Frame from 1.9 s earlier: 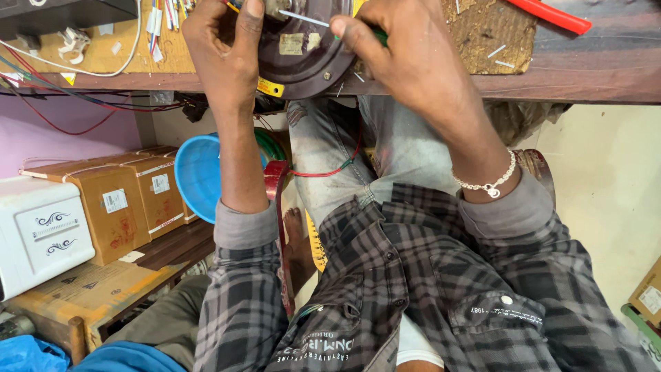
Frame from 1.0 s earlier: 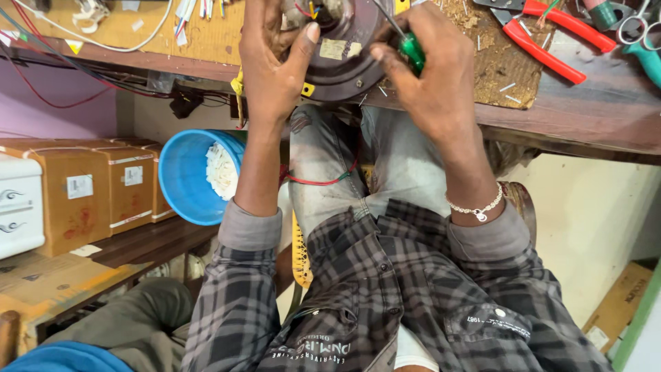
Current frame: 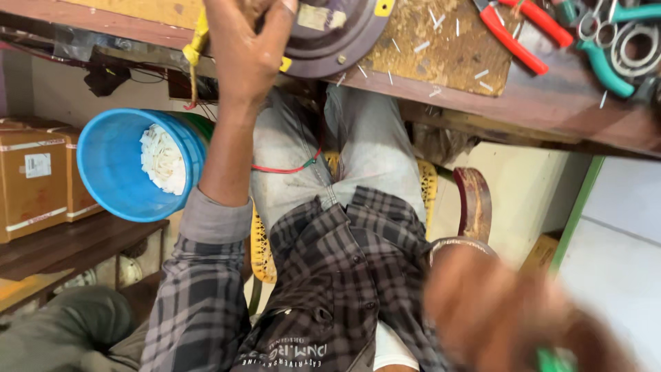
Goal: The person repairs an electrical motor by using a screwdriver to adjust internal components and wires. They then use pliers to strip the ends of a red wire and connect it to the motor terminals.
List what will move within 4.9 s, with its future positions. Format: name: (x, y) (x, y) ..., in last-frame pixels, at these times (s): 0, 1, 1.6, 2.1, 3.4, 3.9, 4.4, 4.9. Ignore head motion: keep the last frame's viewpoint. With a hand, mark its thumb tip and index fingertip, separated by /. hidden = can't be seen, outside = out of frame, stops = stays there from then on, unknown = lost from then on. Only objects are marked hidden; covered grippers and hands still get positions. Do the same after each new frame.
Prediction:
round maroon fan motor: (325, 23) (321, 16) (310, 17) (302, 14) outside outside outside outside
green-handled screwdriver: (553, 361) (395, 42) (362, 20) (343, 21) (343, 21) (376, 1) (383, 16) (359, 29)
right hand: (507, 278)/(504, 273) (350, 13)/(345, 3) (312, 0)/outside (309, 4)/outside (315, 12)/outside outside outside (319, 2)/outside

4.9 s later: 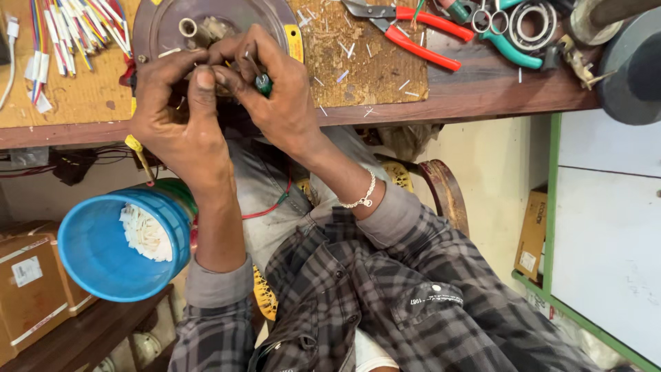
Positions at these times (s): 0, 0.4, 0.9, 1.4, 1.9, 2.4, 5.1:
round maroon fan motor: (215, 50) (213, 67) (226, 71) (237, 70) (237, 65) (237, 65) (259, 64)
green-handled screwdriver: (261, 81) (274, 66) (284, 53) (286, 53) (296, 51) (292, 46) (268, 30)
left hand: (207, 65)/(198, 58) (203, 64)/(190, 77) (221, 61)/(159, 33) (200, 44)/(183, 27) (216, 46)/(180, 9) (212, 47)/(186, 18) (247, 53)/(212, 26)
right hand: (214, 71)/(230, 59) (222, 64)/(223, 42) (244, 40)/(254, 39) (252, 39)/(275, 50) (255, 38)/(268, 40) (256, 32)/(274, 50) (324, 24)/(318, 23)

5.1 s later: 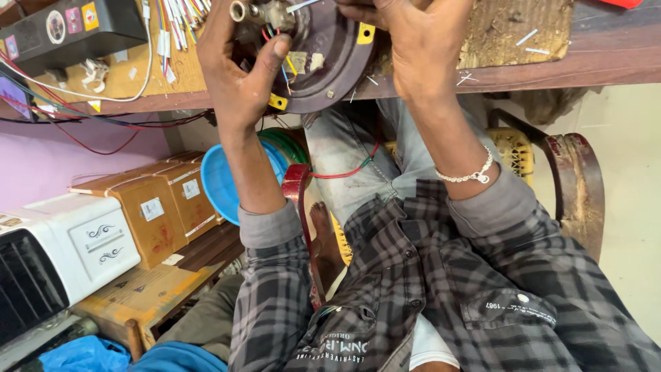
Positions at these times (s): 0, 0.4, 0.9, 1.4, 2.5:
round maroon fan motor: (305, 43) (308, 31) (291, 23) (280, 17) (258, 20)
green-handled screwdriver: (308, 4) outside outside outside outside
left hand: (288, 35)/(256, 6) (289, 36)/outside (280, 32)/outside (277, 29)/outside (270, 28)/outside

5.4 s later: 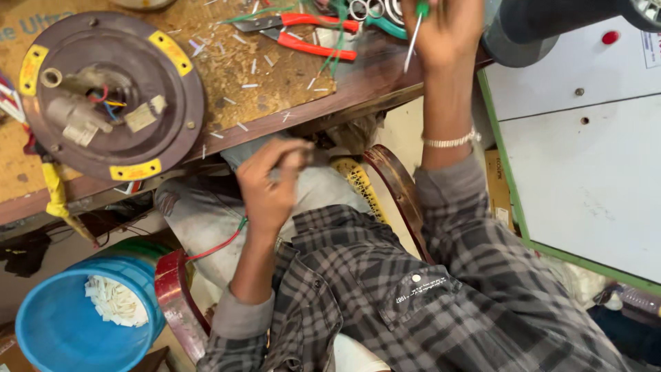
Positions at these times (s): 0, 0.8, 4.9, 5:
green-handled screwdriver: hidden (372, 164) (239, 54) (239, 54)
left hand: (296, 158)/(305, 150) (318, 135)/(312, 92) (271, 179)/(275, 174) (265, 172)/(272, 166)

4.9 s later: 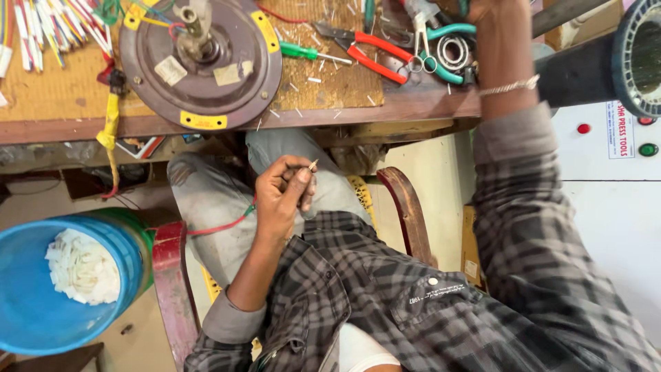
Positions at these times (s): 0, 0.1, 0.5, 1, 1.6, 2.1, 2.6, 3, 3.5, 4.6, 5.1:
green and yellow combination pliers: hidden (464, 29) (418, 119) (416, 169) (363, 189) (364, 188) (362, 184) (396, 160) (380, 169) (364, 179) (360, 177)
short thin wire piece: (313, 165) (316, 156) (417, 192) (391, 177) (358, 158) (353, 164) (352, 159) (354, 168) (331, 178) (361, 158) (354, 157)
left hand: (304, 170)/(308, 167) (308, 158)/(313, 156) (410, 191)/(409, 186) (374, 195)/(383, 191) (352, 161)/(354, 161) (351, 168)/(346, 172) (348, 161)/(346, 166) (348, 167)/(347, 171) (326, 155)/(325, 161) (359, 166)/(356, 157) (351, 163)/(346, 163)

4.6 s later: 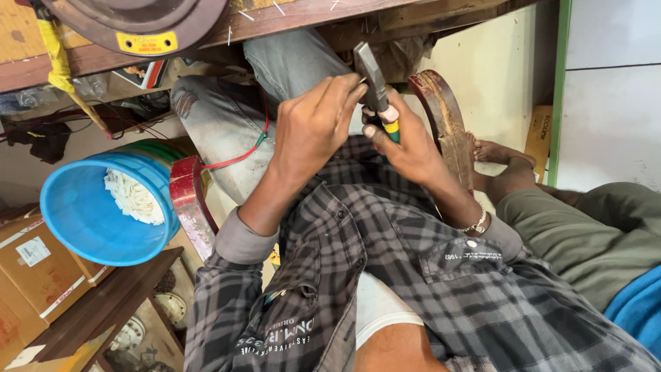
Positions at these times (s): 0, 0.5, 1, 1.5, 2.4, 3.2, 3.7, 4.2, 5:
green and yellow combination pliers: (381, 103) (373, 103) (371, 103) (379, 106) (393, 63) (402, 68) (368, 105) (371, 102) outside
short thin wire piece: (362, 81) (354, 80) (357, 77) (361, 74) (329, 68) (337, 74) (337, 78) (334, 86) (273, 74)
left hand: (361, 92)/(353, 81) (350, 89)/(343, 90) (364, 88)/(346, 90) (362, 71)/(350, 65) (324, 56)/(323, 60) (334, 79)/(338, 68) (343, 82)/(340, 72) (350, 89)/(340, 78) (300, 85)/(260, 43)
right hand: (366, 130)/(371, 99) (360, 133)/(363, 90) (371, 132)/(369, 89) (359, 143)/(379, 85) (335, 68)/(358, 27) (375, 88)/(375, 62) (356, 134)/(357, 94) (352, 129)/(358, 98) (457, 14)/outside

